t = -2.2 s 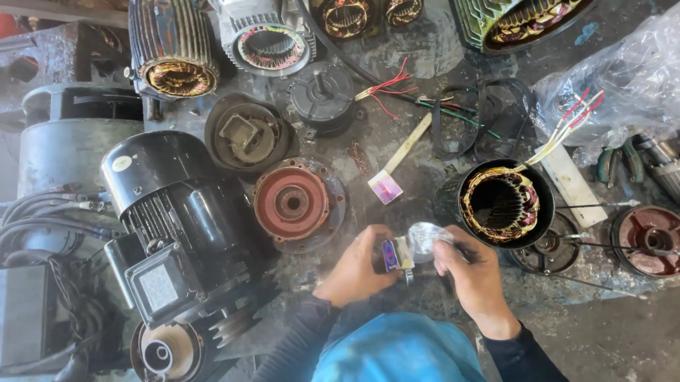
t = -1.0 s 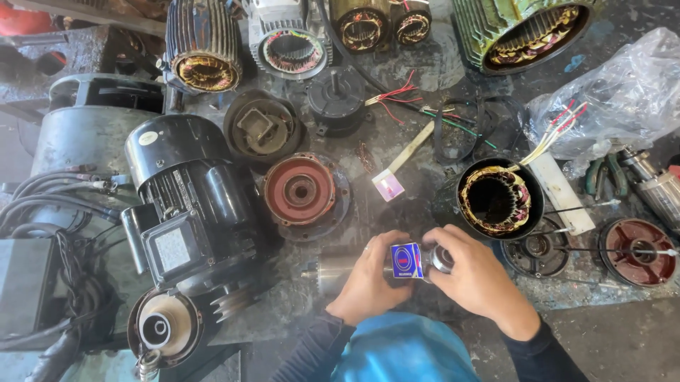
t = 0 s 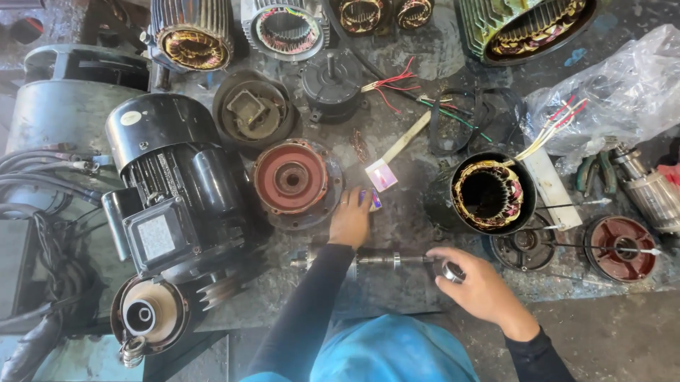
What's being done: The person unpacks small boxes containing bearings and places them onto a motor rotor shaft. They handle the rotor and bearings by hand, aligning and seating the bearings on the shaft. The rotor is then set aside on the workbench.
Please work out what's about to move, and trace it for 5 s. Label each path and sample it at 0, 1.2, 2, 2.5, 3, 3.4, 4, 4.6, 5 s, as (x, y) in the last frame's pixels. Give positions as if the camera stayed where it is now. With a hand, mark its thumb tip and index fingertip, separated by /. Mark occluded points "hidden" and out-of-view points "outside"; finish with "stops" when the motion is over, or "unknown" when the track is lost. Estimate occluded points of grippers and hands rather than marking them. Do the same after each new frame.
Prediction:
motor rotor with shaft: (345, 260) (323, 272) (298, 247) (349, 236) (338, 241) (321, 239) (280, 242) (289, 237) (291, 246)
small steel ball bearing: (453, 272) (401, 300) (393, 269) hidden hidden hidden (366, 211) (360, 211) (360, 211)
larger steel ball bearing: hidden hidden (348, 259) hidden hidden hidden hidden (399, 209) (331, 245)
left hand: (359, 215)/(369, 190) (334, 247)/(312, 277) (346, 252)/(276, 231) (369, 264)/(322, 212) (362, 267)/(315, 234) (356, 269)/(298, 225) (330, 278)/(268, 239) (351, 273)/(306, 223) (360, 276)/(318, 222)
right hand: (437, 279)/(428, 252) (400, 307)/(401, 298) (381, 275)/(380, 255) (346, 268)/(348, 242) (339, 258)/(337, 245) (337, 259)/(336, 246) (362, 222)/(368, 200) (399, 230)/(392, 204) (334, 278)/(321, 229)

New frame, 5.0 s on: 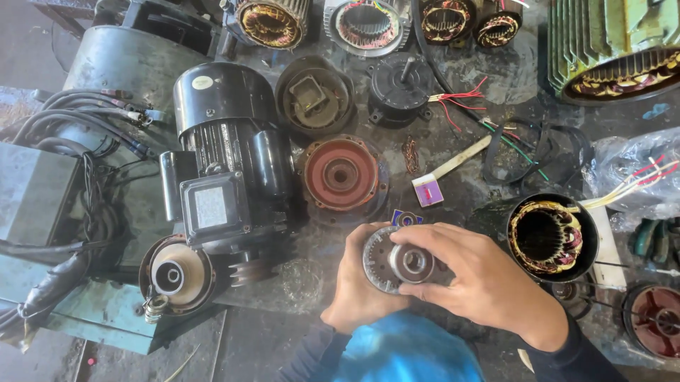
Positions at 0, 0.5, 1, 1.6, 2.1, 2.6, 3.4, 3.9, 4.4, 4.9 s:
motor rotor with shaft: (393, 260) (397, 265) (404, 273) (386, 283) (392, 277) (384, 277) (382, 287) (380, 292) (392, 293) (380, 300)
larger steel ball bearing: (412, 261) (409, 264) (416, 275) (388, 285) (403, 283) (393, 280) hidden hidden (393, 301) (370, 327)
left hand: (414, 293)/(378, 227) (416, 295)/(381, 231) (424, 316)/(386, 239) (420, 294)/(403, 243) (407, 309)/(378, 244) (399, 306)/(371, 243) (325, 348)/(302, 267) (405, 316)/(378, 253) (412, 349)/(389, 259) (394, 339)/(390, 312)
right hand: (401, 293)/(394, 240) (400, 294)/(396, 243) (396, 332)/(403, 239) (372, 294)/(342, 246) (400, 305)/(382, 260) (389, 293)/(382, 253) (369, 347)/(335, 238) (360, 286)/(336, 219) (403, 316)/(390, 244) (377, 330)/(369, 252)

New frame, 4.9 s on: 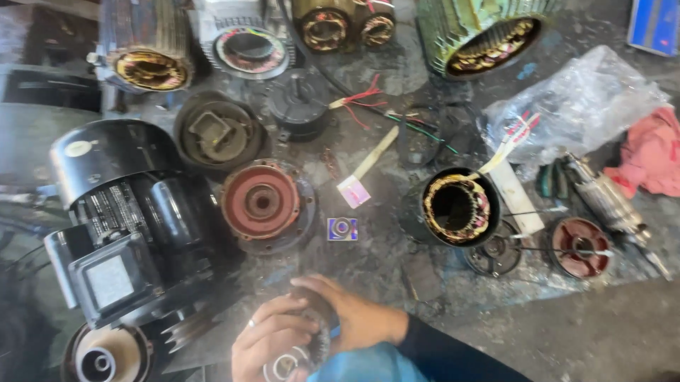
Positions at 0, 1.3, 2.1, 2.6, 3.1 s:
motor rotor with shaft: (303, 329) (327, 338) (354, 312) (350, 304) (350, 305)
larger steel ball bearing: (287, 365) outside hidden hidden hidden
left hand: (306, 372)/(306, 343) outside/(265, 356) (326, 272)/(350, 278) (332, 271)/(331, 305) (329, 277)/(339, 274)
right hand: (315, 357)/(293, 280) (362, 285)/(329, 279) (351, 304)/(349, 312) (349, 300)/(347, 309) (346, 303)/(344, 308)

